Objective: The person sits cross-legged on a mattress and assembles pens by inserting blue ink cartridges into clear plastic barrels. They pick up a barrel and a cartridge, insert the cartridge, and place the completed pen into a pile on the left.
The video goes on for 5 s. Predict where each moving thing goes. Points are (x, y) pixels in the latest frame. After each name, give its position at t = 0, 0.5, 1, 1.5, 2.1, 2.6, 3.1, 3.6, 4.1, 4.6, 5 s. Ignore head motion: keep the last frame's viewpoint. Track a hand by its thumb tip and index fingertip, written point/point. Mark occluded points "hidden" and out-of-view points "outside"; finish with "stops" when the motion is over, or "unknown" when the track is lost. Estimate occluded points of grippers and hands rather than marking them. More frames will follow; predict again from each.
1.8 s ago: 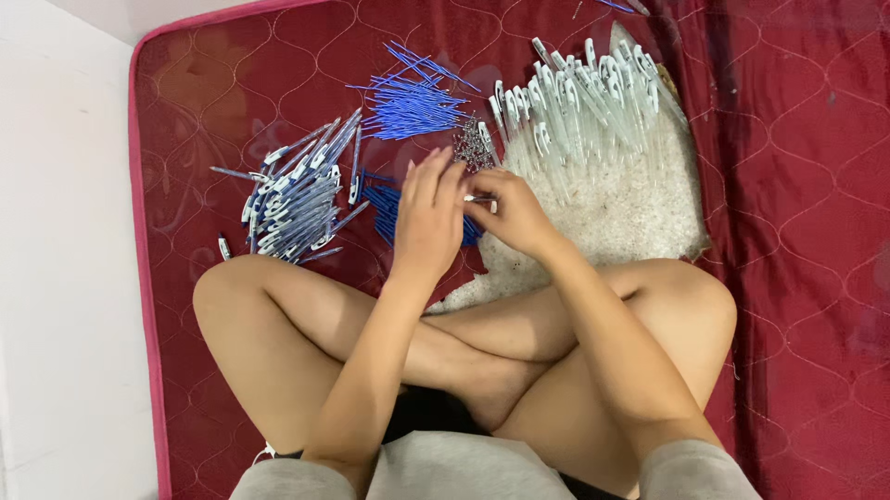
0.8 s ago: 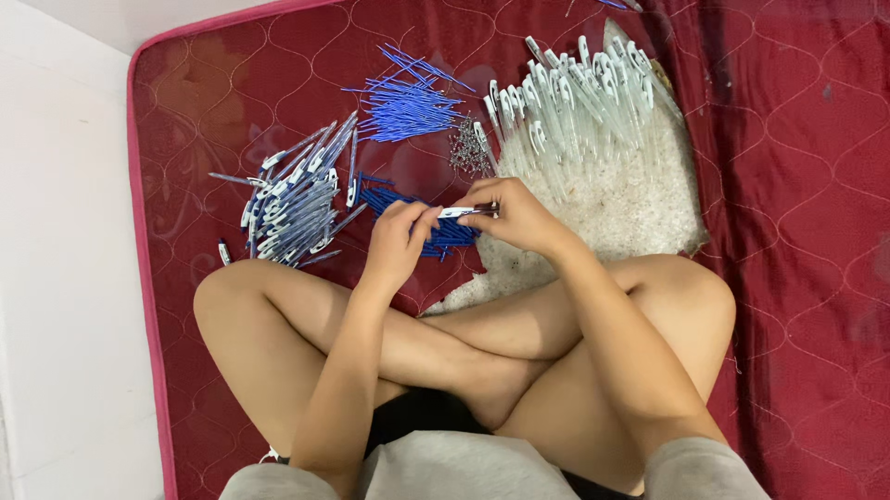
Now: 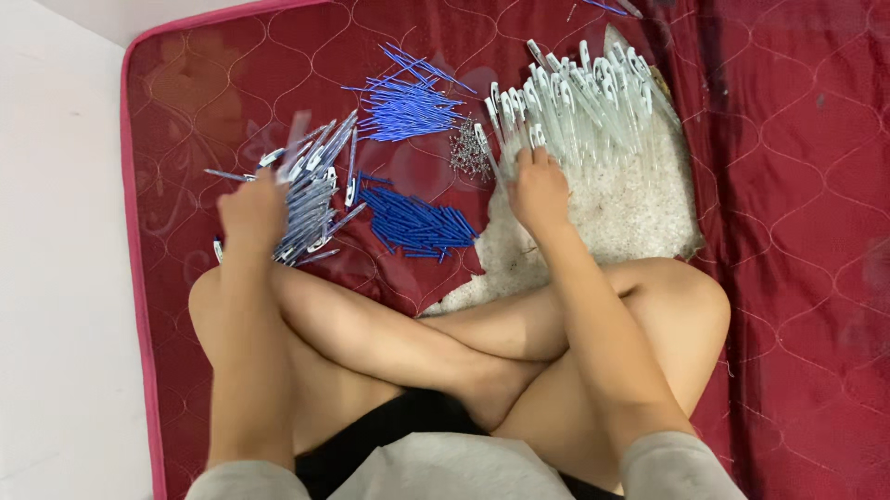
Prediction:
clear pen with white clip and blue cartridge: (292, 153) (292, 171) stops
clear pen barrel with white clip: hidden (518, 150) (548, 150) (552, 150) (543, 158) (534, 158) (522, 153) (467, 204) (492, 164) stops
thin blue ink cartridge: hidden hidden hidden hidden hidden hidden hidden hidden hidden (425, 139) (469, 178)
left hand: (287, 186)/(271, 189) (351, 194)/(327, 189) (496, 182)/(498, 166) (499, 190)/(498, 185) (491, 234)/(489, 226) (496, 188)/(502, 175) (487, 178)/(487, 172) (451, 176)/(454, 171) (394, 164)/(388, 143) (410, 149)/(403, 150) (453, 192)/(451, 195)
right hand: (509, 185)/(521, 164) (523, 178)/(533, 168) (558, 134)/(560, 133) (598, 105)/(587, 114) (578, 107)/(569, 119) (588, 110)/(571, 117) (567, 113)/(554, 122) (457, 202)/(448, 204) (478, 158)/(477, 172) (480, 162)/(489, 178) (473, 159)/(479, 175)

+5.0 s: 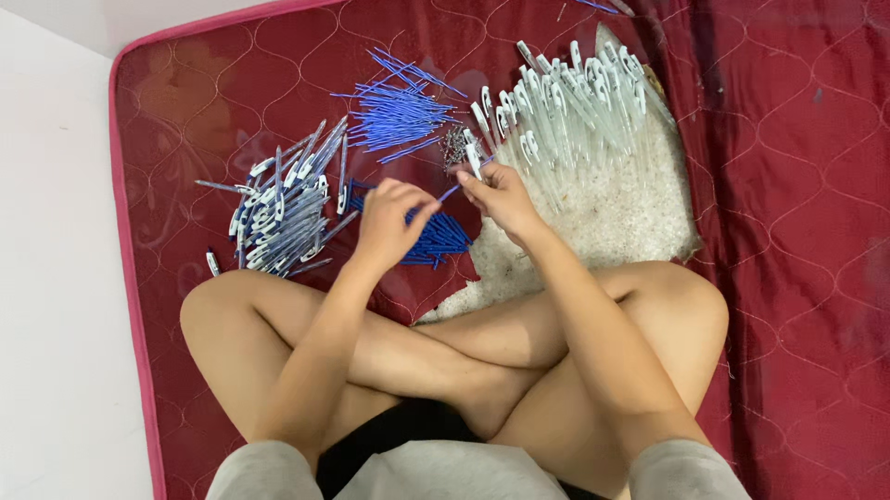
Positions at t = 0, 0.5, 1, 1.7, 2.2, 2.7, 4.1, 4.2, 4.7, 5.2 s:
clear pen barrel with white clip: (477, 168) (507, 153) (458, 180) (471, 163) (464, 164) (444, 181) (444, 207) (444, 208) (441, 194) (438, 198)
thin blue ink cartridge: (453, 190) (490, 162) (440, 188) (456, 176) (455, 182) (448, 203) (452, 208) hidden hidden hidden
dark blue pen plunger: hidden (366, 184) (411, 198) (427, 192) (421, 206) (429, 217) (439, 212) (439, 210) (438, 202) hidden
left hand: (438, 205)/(436, 207) (377, 192)/(373, 189) (404, 187)/(405, 169) (436, 200)/(435, 175) (438, 199)/(444, 183) (450, 205)/(453, 190) (438, 204)/(420, 161) (439, 203)/(430, 163) (441, 195)/(442, 210) (438, 200)/(435, 228)
right hand: (457, 170)/(464, 186) (495, 145)/(484, 156) (442, 174)/(441, 184) (467, 158)/(462, 170) (461, 158)/(461, 175) (449, 179)/(460, 194) (457, 211)/(455, 203) (457, 216)/(453, 206) (457, 203)/(457, 192) (451, 214)/(452, 204)

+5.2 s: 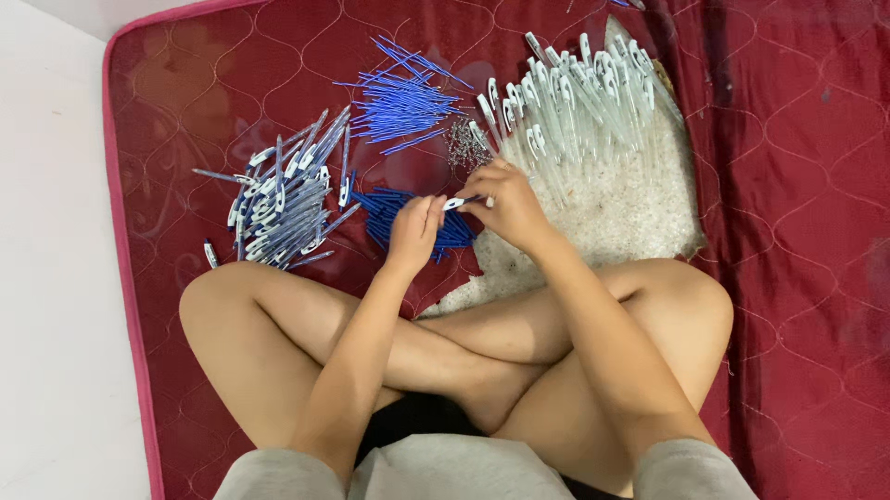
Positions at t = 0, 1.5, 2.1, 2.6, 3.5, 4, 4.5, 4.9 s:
clear pen barrel with white clip: (463, 203) (474, 175) (470, 180) (287, 150) (254, 182) stops
clear pen barrel with white clip: hidden hidden hidden (557, 162) (622, 206) (656, 222) (630, 173) (596, 158)
left hand: (443, 195)/(439, 223) (444, 177)/(456, 175) (458, 180)/(456, 175) (295, 147)/(286, 161) (353, 230)/(353, 224) (404, 437)/(419, 405) (381, 430)/(385, 427) (406, 192)/(404, 196)
right hand: (456, 209)/(458, 200) (470, 187)/(469, 176) (465, 196)/(461, 182) (533, 190)/(550, 173) (580, 233)/(591, 227) (625, 204)/(602, 209) (601, 184)/(576, 195) (598, 137)/(574, 160)

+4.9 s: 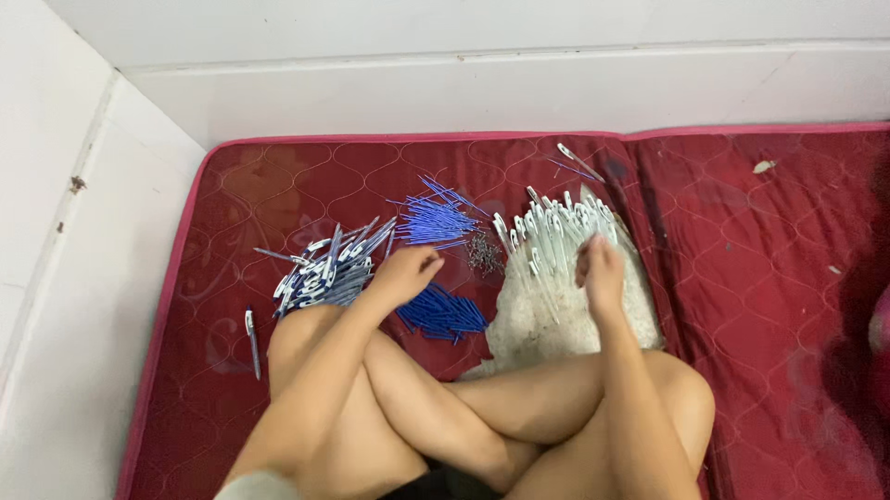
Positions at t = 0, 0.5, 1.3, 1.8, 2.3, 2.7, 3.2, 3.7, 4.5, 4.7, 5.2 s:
clear pen barrel with white clip: (595, 250) (537, 264) (534, 268) (534, 262) (534, 261) (534, 265) (532, 263) (533, 266) (516, 272) stops
left hand: (441, 269)/(437, 273) (462, 256)/(468, 252) (453, 245)/(453, 232) (452, 247)/(458, 238) (455, 248)/(458, 241) (456, 259)/(457, 253) (459, 256)/(457, 250) (446, 261)/(432, 255) (482, 275)/(480, 268) (485, 277)/(482, 272) (489, 271)/(484, 251)
right hand: (596, 235)/(577, 251) (531, 265)/(530, 270) (529, 266)/(532, 271) (529, 265)/(532, 271) (530, 266)/(533, 271) (529, 266)/(533, 270) (529, 267)/(532, 272) (528, 268)/(531, 272) (513, 273)/(508, 269) (513, 274)/(508, 269) (507, 279)/(504, 269)

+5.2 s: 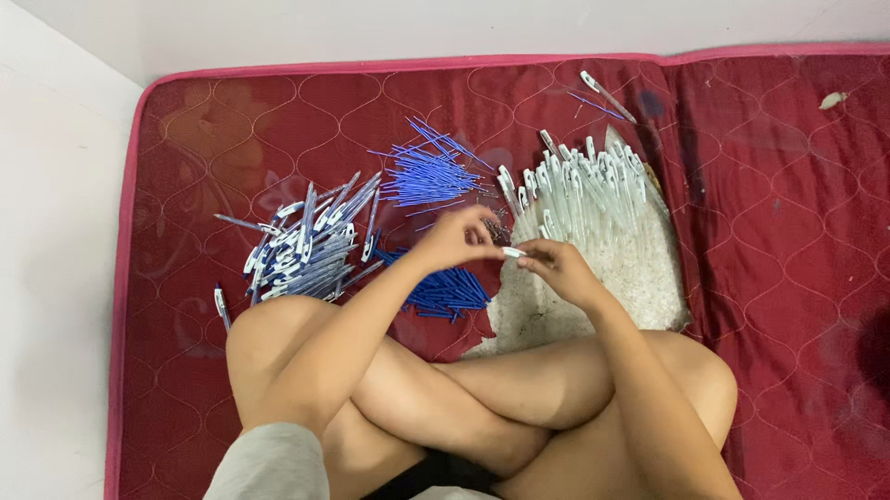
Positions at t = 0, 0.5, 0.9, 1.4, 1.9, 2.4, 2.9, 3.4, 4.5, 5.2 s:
clear pen barrel with white clip: (526, 256) (563, 215) (580, 216) (563, 250) (530, 289) (586, 270) (592, 273) (591, 272) (531, 275) (530, 273)
thin blue ink cartridge: hidden hidden (445, 236) (488, 247) (507, 288) (543, 275) (536, 274) (535, 275) (494, 262) (493, 274)
dark blue pen plunger: hidden hidden hidden (467, 252) (484, 299) (503, 282) (504, 285) (504, 286) (462, 275) (464, 278)
left hand: (498, 252)/(493, 228) (429, 205)/(428, 194) (434, 267)/(437, 256) (479, 269)/(475, 260) (498, 307)/(495, 298) (497, 292)/(498, 285) (499, 293)/(500, 288) (494, 293)/(496, 289) (484, 266)/(480, 276) (482, 274)/(470, 274)
right hand: (518, 260)/(514, 248) (557, 221)/(549, 217) (566, 215)/(559, 217) (530, 258)/(535, 249) (500, 287)/(504, 294) (575, 254)/(568, 258) (580, 253)/(575, 257) (578, 255)/(573, 258) (510, 273)/(514, 269) (518, 276)/(517, 261)

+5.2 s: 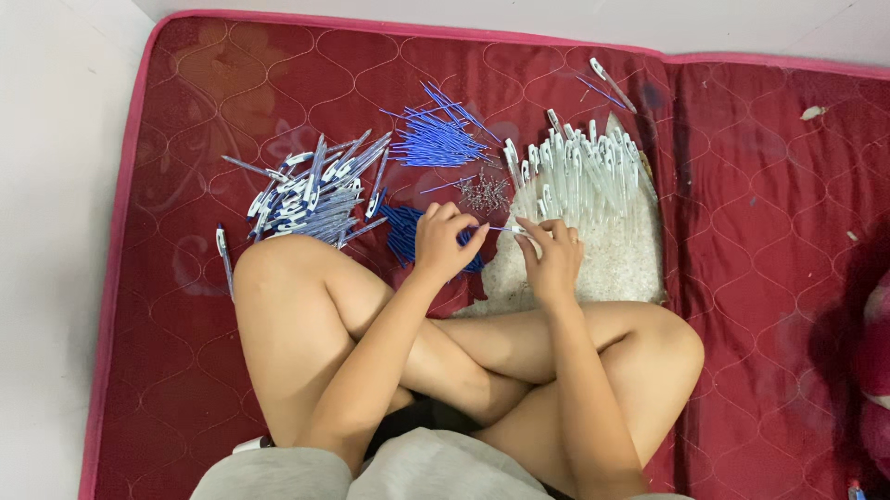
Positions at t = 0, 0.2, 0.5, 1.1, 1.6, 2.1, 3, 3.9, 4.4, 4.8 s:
clear pen barrel with white clip: (530, 232) (531, 232) (533, 235) (514, 242) (516, 240) (513, 245) (300, 148) hidden hidden hidden
dark blue pen plunger: (469, 231) (467, 232) (465, 230) (485, 240) (490, 240) hidden hidden hidden hidden hidden
clear pen barrel with white clip: hidden hidden hidden hidden hidden hidden (545, 220) (550, 221) (547, 210) (495, 207)
left hand: (486, 228)/(475, 228) (480, 224)/(475, 229) (477, 227)/(470, 232) (493, 240)/(481, 235) (492, 241)/(498, 239) (493, 236)/(489, 262) (307, 165)/(305, 166) (451, 204)/(447, 200) (447, 194)/(449, 187) (465, 192)/(473, 187)
right hand: (518, 234)/(519, 220) (517, 238)/(522, 222) (516, 242)/(523, 227) (510, 246)/(505, 237) (514, 246)/(515, 233) (509, 247)/(509, 236) (527, 243)/(542, 226) (546, 235)/(554, 233) (543, 221)/(545, 213) (527, 218)/(510, 219)

